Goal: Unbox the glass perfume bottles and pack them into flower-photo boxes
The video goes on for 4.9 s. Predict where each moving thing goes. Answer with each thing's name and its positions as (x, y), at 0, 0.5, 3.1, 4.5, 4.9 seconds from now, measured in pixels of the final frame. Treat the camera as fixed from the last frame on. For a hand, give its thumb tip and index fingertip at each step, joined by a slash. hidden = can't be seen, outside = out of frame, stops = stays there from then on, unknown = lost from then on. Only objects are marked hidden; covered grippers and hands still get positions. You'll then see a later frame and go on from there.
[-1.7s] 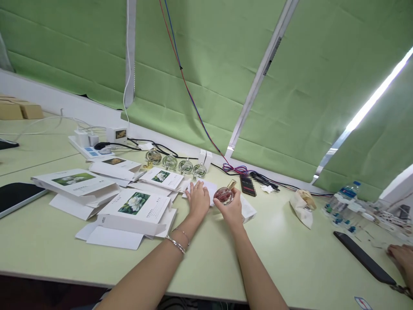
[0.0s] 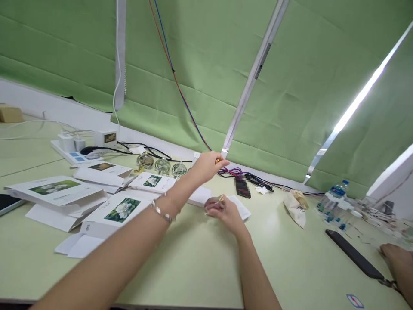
pink flower-photo box: (240, 208) (240, 208) (218, 194) (193, 198) (196, 201)
round pink perfume bottle: (214, 206) (223, 173) (206, 176) stops
gold perfume cap: (218, 160) hidden hidden (201, 186) (201, 186)
left hand: (225, 162)/(222, 166) (203, 189)/(204, 188) (210, 210)/(213, 214) (203, 216)/(204, 216) (205, 214)/(200, 200)
right hand: (210, 209)/(214, 206) (221, 176)/(223, 174) (219, 190)/(213, 190) (205, 191)/(202, 191) (216, 181)/(213, 178)

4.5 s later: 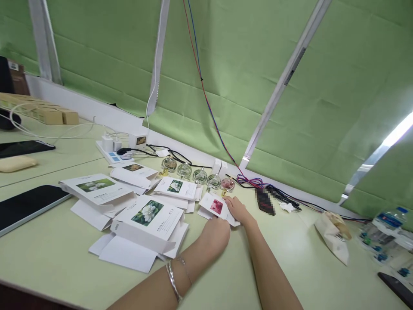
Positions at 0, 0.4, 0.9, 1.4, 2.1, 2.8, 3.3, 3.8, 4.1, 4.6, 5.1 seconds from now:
pink flower-photo box: (218, 208) (221, 211) (215, 210) (217, 208) (233, 201) stops
pink flower-photo box: (217, 167) (217, 167) (217, 169) (230, 160) (243, 241) (237, 228) (239, 232) (242, 234) (240, 235) (239, 236) (246, 243)
left hand: (226, 229)/(227, 228) (227, 225)/(221, 208) (233, 233)/(224, 213) (232, 227)/(224, 207) (244, 215)/(242, 199) (230, 198)/(232, 203) (238, 213)/(244, 212) (241, 216)/(240, 220) (239, 203)/(239, 188) (241, 224)/(250, 225) (232, 233)/(241, 234)
right hand: (227, 199)/(223, 199) (239, 190)/(236, 186) (218, 173)/(213, 159) (233, 161)/(236, 146) (246, 256)/(237, 211) (256, 209)/(250, 210) (248, 221)/(247, 222) (258, 216)/(251, 224) (264, 210)/(250, 217) (241, 247)/(239, 215) (244, 222)/(239, 217)

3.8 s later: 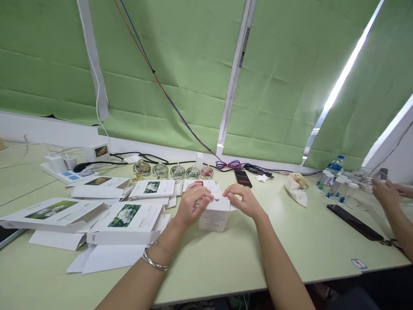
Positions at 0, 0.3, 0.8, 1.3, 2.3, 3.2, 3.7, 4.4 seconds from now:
pink flower-photo box: (216, 212) (214, 214) (215, 215) (222, 218) (238, 224) (238, 191) (234, 188) (234, 188)
round pink perfume bottle: hidden hidden hidden hidden (214, 205) (208, 214) (210, 215) hidden
gold perfume cap: hidden hidden hidden hidden (209, 194) (211, 200) (215, 200) (200, 180)
left hand: (210, 197)/(212, 202) (207, 187)/(207, 175) (213, 204)/(223, 203) (209, 214)/(218, 212) (210, 191)/(211, 191) (210, 198)/(220, 197) (216, 205)/(218, 205) (202, 181)/(204, 180)
right hand: (227, 194)/(224, 202) (231, 187)/(223, 196) (217, 223)/(214, 198) (217, 202)/(216, 199) (233, 210)/(229, 213) (240, 192)/(243, 182) (222, 196)/(225, 184) unknown

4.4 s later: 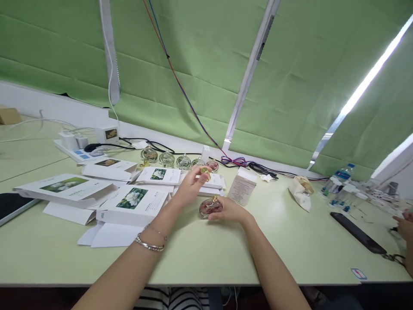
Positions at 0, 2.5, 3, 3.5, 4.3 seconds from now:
gold perfume cap: (206, 172) (221, 173) stops
left hand: (211, 173)/(212, 172) (215, 222)/(223, 209) unknown

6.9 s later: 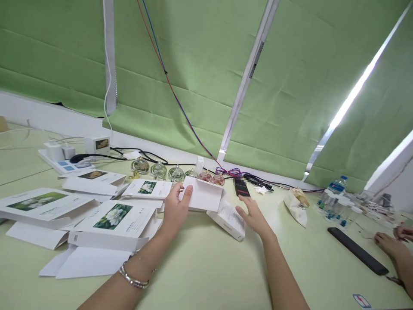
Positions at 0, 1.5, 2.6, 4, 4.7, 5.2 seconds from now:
pink flower-photo box: (229, 220) (245, 225) (189, 234) (184, 246) (185, 226) (185, 226)
white cardboard insert: (202, 195) (177, 233) (167, 251) stops
white printed perfume box: (199, 165) (199, 165) (199, 165) (233, 160) (248, 249) (246, 253)
left hand: (189, 185)/(187, 193) (206, 256)/(212, 229) (179, 281)/(194, 283) (194, 265)/(197, 243) (236, 250)/(238, 235) (235, 249)/(234, 229)
right hand: (237, 205)/(234, 198) (245, 225)/(238, 213) (201, 205)/(198, 209) (240, 157)/(242, 153) (254, 253)/(263, 243) (249, 257)/(255, 236)

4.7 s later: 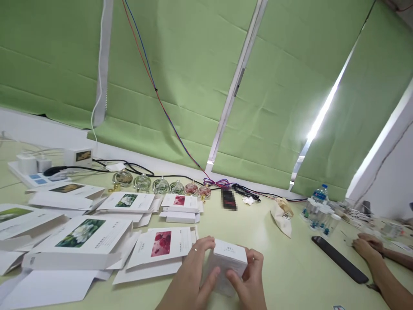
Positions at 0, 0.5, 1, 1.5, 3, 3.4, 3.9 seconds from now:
white printed perfume box: (226, 265) (225, 269) (227, 266) (226, 268) (222, 254) (231, 251) (249, 286)
white cardboard insert: hidden hidden hidden hidden hidden (222, 235) (220, 245)
left hand: (214, 267)/(217, 250) (212, 266)/(213, 243) (225, 259)/(226, 252) (212, 263)/(216, 247) (214, 239)/(221, 248) (212, 219)/(213, 220) (206, 218)/(208, 218)
right hand: (233, 269)/(244, 258) (229, 274)/(237, 251) (235, 265)/(231, 254) (243, 269)/(241, 254) (208, 259)/(240, 234) (240, 276)/(239, 227) (261, 304)/(246, 254)

